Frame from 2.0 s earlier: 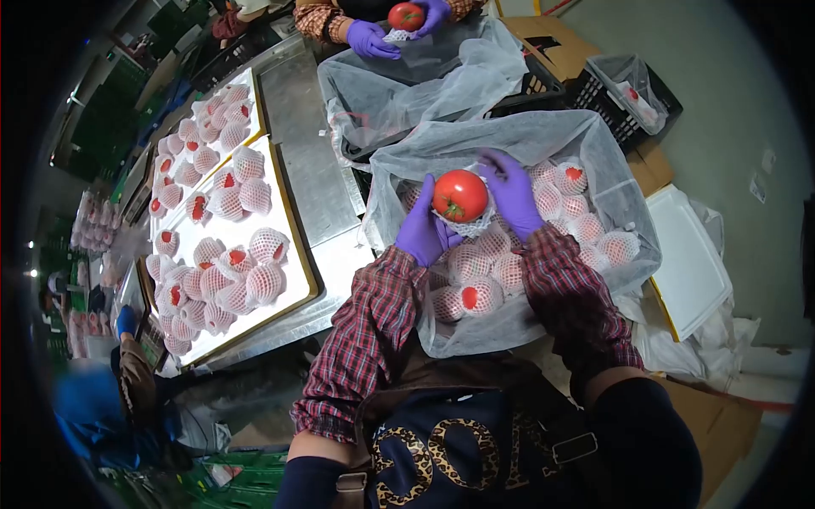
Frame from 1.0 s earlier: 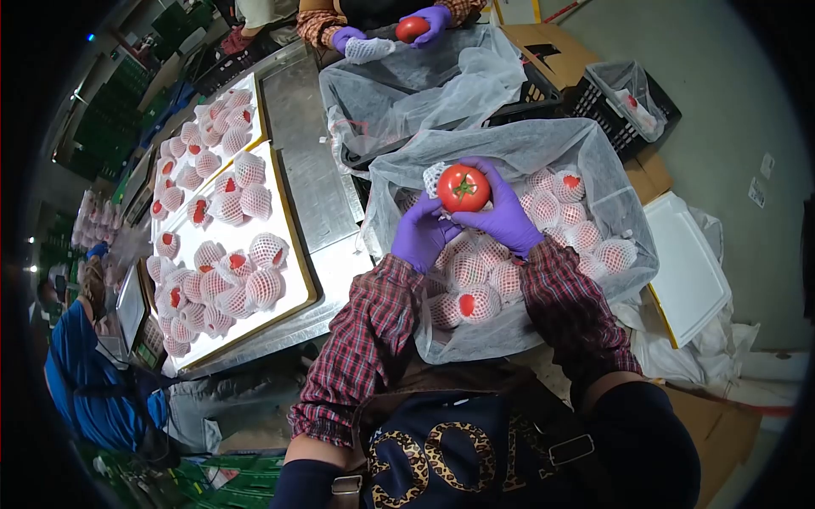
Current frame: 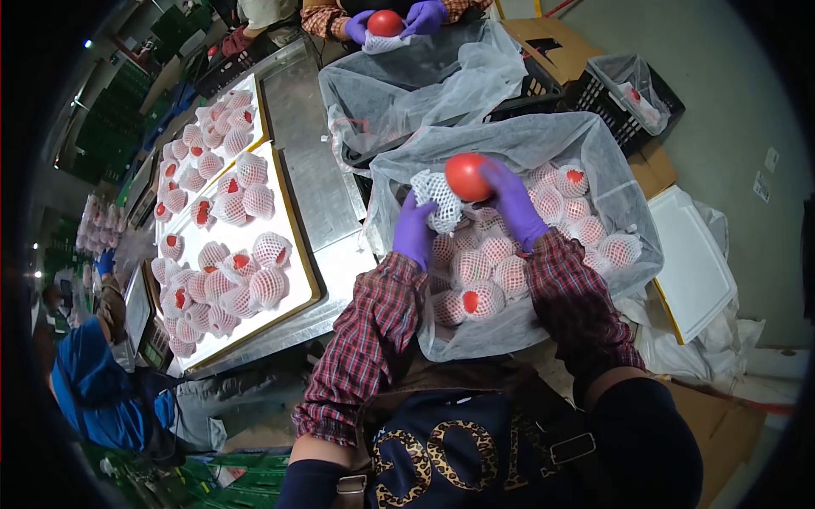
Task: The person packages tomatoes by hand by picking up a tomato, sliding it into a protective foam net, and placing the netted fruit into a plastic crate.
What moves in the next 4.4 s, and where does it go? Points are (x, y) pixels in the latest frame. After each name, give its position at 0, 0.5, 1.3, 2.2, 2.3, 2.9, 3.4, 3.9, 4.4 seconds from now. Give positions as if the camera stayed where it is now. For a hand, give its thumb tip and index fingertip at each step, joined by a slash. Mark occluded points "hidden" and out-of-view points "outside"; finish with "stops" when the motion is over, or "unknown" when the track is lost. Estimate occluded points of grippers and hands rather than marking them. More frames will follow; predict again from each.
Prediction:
red tomato: (470, 177) (452, 192) (373, 189) hidden hidden hidden hidden hidden hidden
white foam net: (436, 200) (460, 217) (386, 177) hidden hidden hidden hidden hidden hidden
red tomato: hidden hidden hidden (455, 220) (448, 225) (454, 209) (432, 203) (446, 207) (455, 190)
white foam net: hidden hidden hidden (455, 220) (448, 225) (449, 202) (459, 209) (471, 218) (422, 191)
left hand: (436, 203)/(434, 178) (440, 192)/(447, 177) (383, 197)/(344, 172) (440, 191)/(458, 187) (435, 191)/(462, 190) (462, 205)/(447, 186) (412, 189)/(437, 180) (422, 193)/(436, 188) (458, 201)/(445, 185)
right hand: (486, 168)/(474, 162) (488, 166)/(477, 179) (473, 226)/(475, 213) (470, 200)/(469, 181) (470, 209)/(470, 179) (484, 182)/(477, 175) (480, 188)/(475, 172) (445, 233)/(452, 174) (484, 172)/(470, 187)

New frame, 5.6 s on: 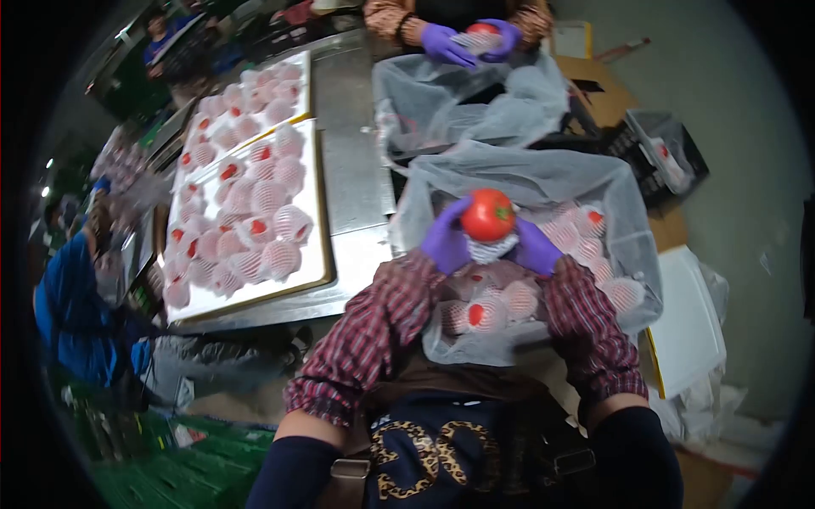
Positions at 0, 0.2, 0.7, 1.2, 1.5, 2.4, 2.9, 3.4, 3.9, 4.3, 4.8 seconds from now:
red tomato: (488, 215) (490, 219) (350, 179) (209, 224) stops
white foam net: (492, 247) (495, 241) (354, 168) (209, 224) stops
red tomato: (481, 314) (481, 314) (481, 314) (476, 300) (483, 202) (470, 207) (508, 195) (483, 201) (496, 209) (470, 207) (481, 204)
white foam net: (486, 313) (486, 313) (486, 313) (476, 300) (480, 197) (489, 237) (462, 206) (484, 230) (487, 238) (498, 220) (485, 243)
left hand: (468, 197)/(498, 202) (478, 207)/(496, 201) (360, 178)/(340, 156) (239, 195)/(227, 194) (440, 192)/(453, 188) (443, 190)/(484, 200) (475, 230)/(466, 208) (467, 198)/(482, 201) (472, 200)/(486, 208) (441, 188)/(483, 194) (452, 189)/(483, 200)
right hand: (502, 228)/(492, 213) (511, 222)/(508, 199) (482, 272)/(480, 256) (474, 317)/(462, 273) (470, 219)/(488, 169) (493, 210)/(500, 180) (529, 183)/(507, 189) (498, 197)/(507, 177) (521, 187)/(505, 184) (477, 235)/(491, 178) (474, 232)/(493, 174)

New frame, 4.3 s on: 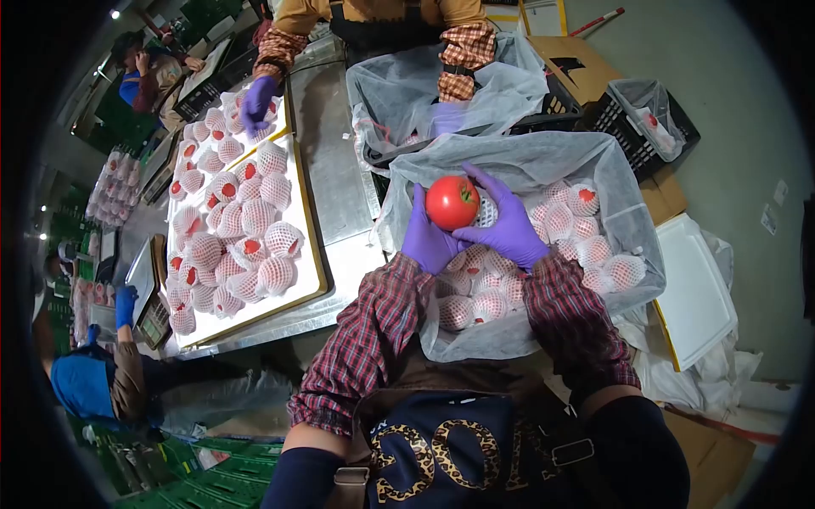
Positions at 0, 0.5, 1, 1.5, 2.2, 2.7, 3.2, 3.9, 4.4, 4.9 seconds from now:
red tomato: (452, 202) (462, 198) (471, 205) (464, 206) (468, 216) (248, 150) (243, 127) hidden hidden hidden
white foam net: (481, 213) (471, 237) (479, 236) (467, 235) (474, 224) (248, 150) (243, 127) hidden hidden hidden
red tomato: hidden hidden hidden hidden hidden hidden hidden (485, 255) (474, 188) (471, 189)
white foam net: hidden hidden hidden hidden hidden hidden hidden (485, 255) (478, 183) (498, 194)
left hand: (419, 187)/(463, 187) (430, 187)/(465, 193) (445, 192)/(469, 202) (449, 195)/(468, 194) (473, 220)/(460, 194) (243, 151)/(255, 140) (239, 126)/(237, 123) (459, 189)/(472, 193) (461, 180)/(467, 175) (451, 167)/(479, 180)
right hand: (460, 231)/(466, 171) (456, 228)/(468, 167) (488, 188)/(484, 183) (472, 198)/(473, 174) (489, 196)/(487, 185) (474, 216)/(476, 207) (455, 262)/(464, 243) (485, 269)/(503, 238) (479, 188)/(501, 168) (511, 179)/(505, 177)

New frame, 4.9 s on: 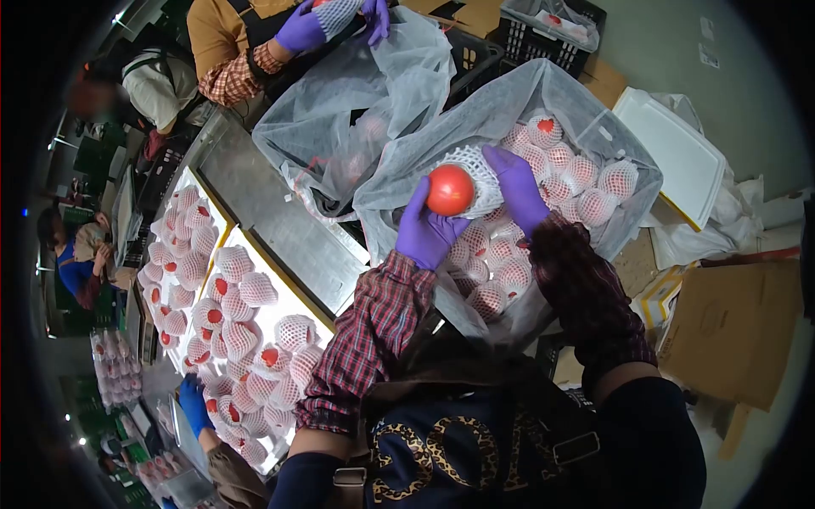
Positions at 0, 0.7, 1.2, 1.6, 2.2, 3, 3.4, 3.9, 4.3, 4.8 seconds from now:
red tomato: (450, 190) (484, 163) (459, 185) (464, 197) (562, 23) hidden hidden hidden hidden hidden
white foam net: (478, 179) (436, 197) (428, 173) (482, 181) (562, 25) hidden hidden hidden hidden hidden
red tomato: hidden hidden hidden hidden hidden (492, 176) (459, 185) (441, 178) (475, 156) (452, 185)
white foam net: hidden hidden hidden hidden hidden (497, 174) (463, 175) (472, 197) (456, 209) (429, 177)
left hand: (419, 180)/(450, 175) (439, 191)/(436, 185) (476, 210)/(449, 173) (463, 213)/(458, 181) (444, 195)/(453, 187) (454, 188)/(473, 188) (450, 187)/(443, 173) (413, 176)/(453, 172) (439, 189)/(449, 184) (452, 186)/(451, 177)
right hand: (481, 158)/(472, 157) (500, 142)/(476, 154) (480, 158)/(467, 160) (484, 164)/(473, 160) (577, 31)/(556, 34) (502, 201)/(479, 139) (475, 163)/(476, 155) (477, 179)/(473, 152) (482, 152)/(472, 142) (476, 156)/(467, 169)

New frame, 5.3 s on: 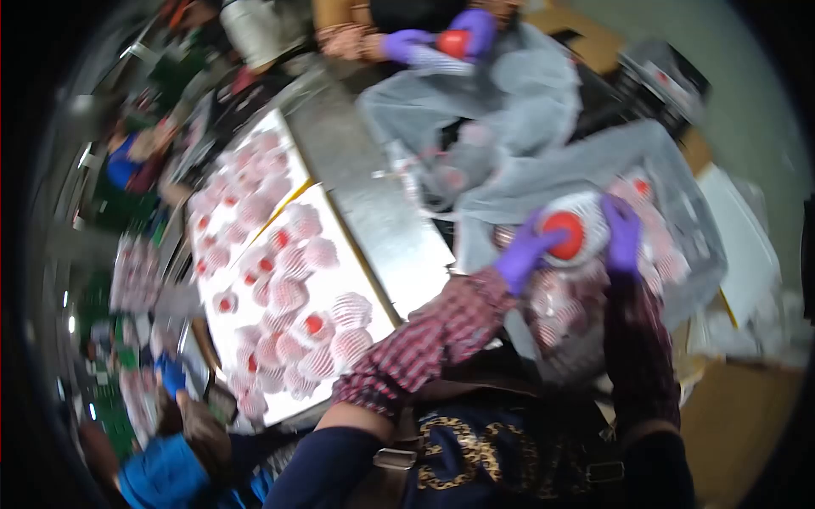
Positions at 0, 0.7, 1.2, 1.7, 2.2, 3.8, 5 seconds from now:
red tomato: (564, 234) (246, 191) hidden hidden hidden hidden hidden
white foam net: (582, 225) (246, 191) hidden hidden hidden hidden hidden
red tomato in foam net: hidden (643, 221) (609, 201) (558, 208) (568, 210) (629, 178) hidden
left hand: (562, 233)/(556, 211) (235, 183)/(244, 177) (539, 181)/(547, 174) (560, 213)/(549, 185) (545, 206)/(564, 208) (538, 202)/(550, 209) (541, 209)/(549, 206)
right hand: (593, 217)/(589, 207) (643, 225)/(653, 200) (599, 212)/(618, 179) (581, 213)/(580, 195) (594, 203)/(583, 195) (627, 185)/(622, 162) (625, 202)/(641, 179)

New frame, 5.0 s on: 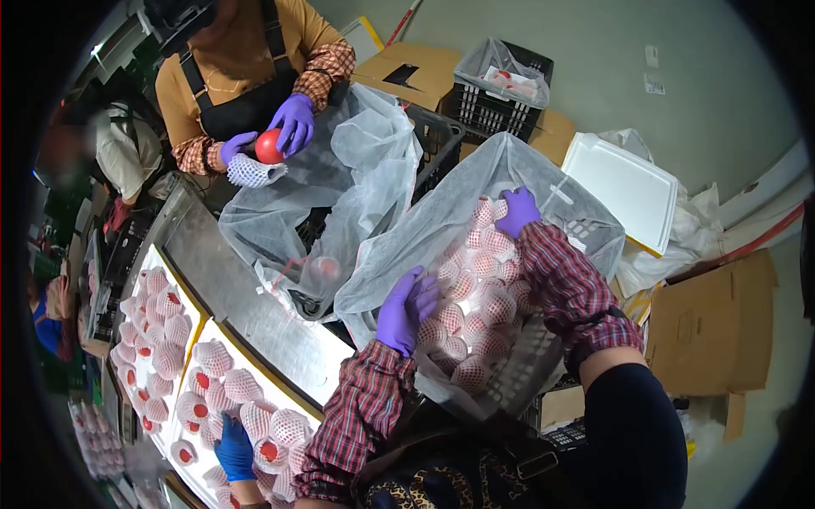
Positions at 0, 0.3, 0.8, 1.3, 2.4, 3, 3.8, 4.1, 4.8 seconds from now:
red tomato: (506, 209) (433, 257) (435, 281) (422, 282) (427, 283) (298, 346) (254, 427) stops
white foam net: (506, 209) (433, 258) (449, 270) (441, 311) (443, 312) (296, 341) (254, 427) stops
left hand: (410, 278)/(419, 269) (416, 277)/(407, 255) (413, 274)/(412, 257) (390, 267)/(425, 268) (399, 281)/(430, 268) (323, 349)/(279, 316) (382, 331)/(375, 299) (407, 278)/(419, 280) (403, 275)/(435, 275)
right hand: (496, 223)/(504, 194) (440, 268)/(448, 237) (457, 255)/(449, 249) (452, 269)/(448, 241) (446, 286)/(427, 274) (456, 263)/(454, 265) (435, 289)/(435, 254) (451, 265)/(438, 273) (459, 261)/(450, 261)

